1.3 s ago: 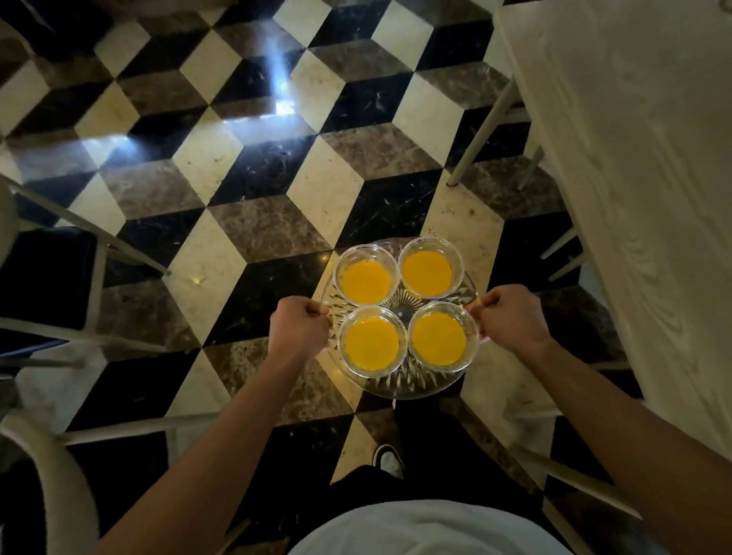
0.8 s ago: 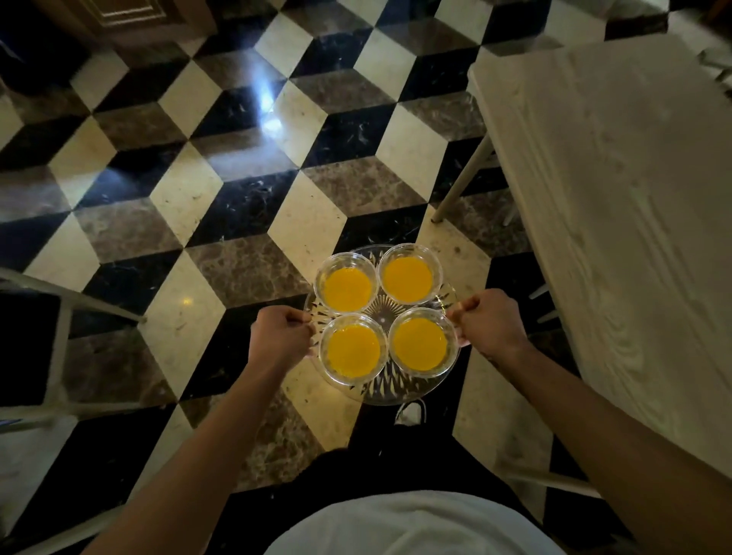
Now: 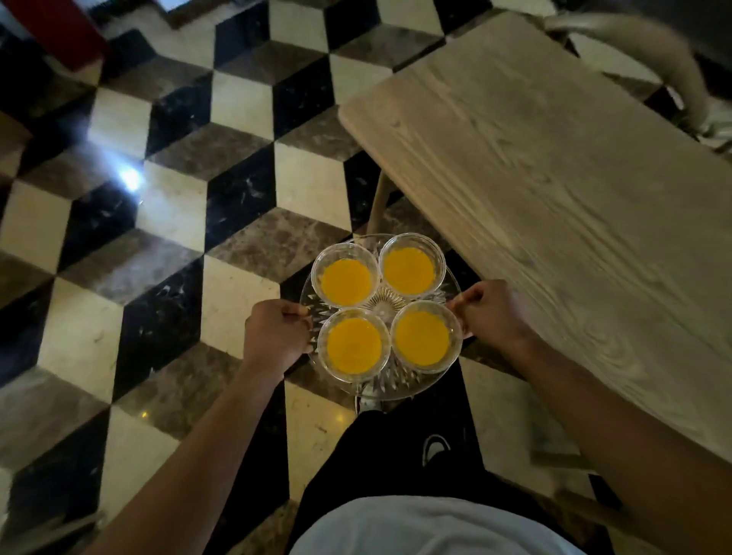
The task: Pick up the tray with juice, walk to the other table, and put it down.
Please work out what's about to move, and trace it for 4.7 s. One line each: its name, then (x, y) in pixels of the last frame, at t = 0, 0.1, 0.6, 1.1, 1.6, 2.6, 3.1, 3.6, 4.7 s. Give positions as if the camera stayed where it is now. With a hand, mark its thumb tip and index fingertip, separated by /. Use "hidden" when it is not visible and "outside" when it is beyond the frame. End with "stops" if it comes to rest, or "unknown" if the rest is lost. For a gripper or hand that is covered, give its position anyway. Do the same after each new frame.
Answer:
clear glass tray with four cups of orange juice: (382, 316) (391, 297) (450, 259) (529, 245) (581, 232) (597, 217) stops
left hand: (293, 324)/(306, 316) (308, 292)/(319, 288) (384, 230)/(389, 226) (469, 205)/(475, 203) (521, 195)/(530, 192) (543, 172)/(559, 173) (539, 179)/(555, 180) (540, 182)/(556, 179) (558, 172)/(553, 172)
right hand: (461, 306)/(454, 311) (471, 294)/(463, 298) (529, 285)/(523, 284) (607, 277)/(602, 278) (653, 269)/(649, 272) (643, 262)/(640, 264) (640, 263)/(636, 263) (636, 264)/(632, 264) (650, 247)/(639, 259)

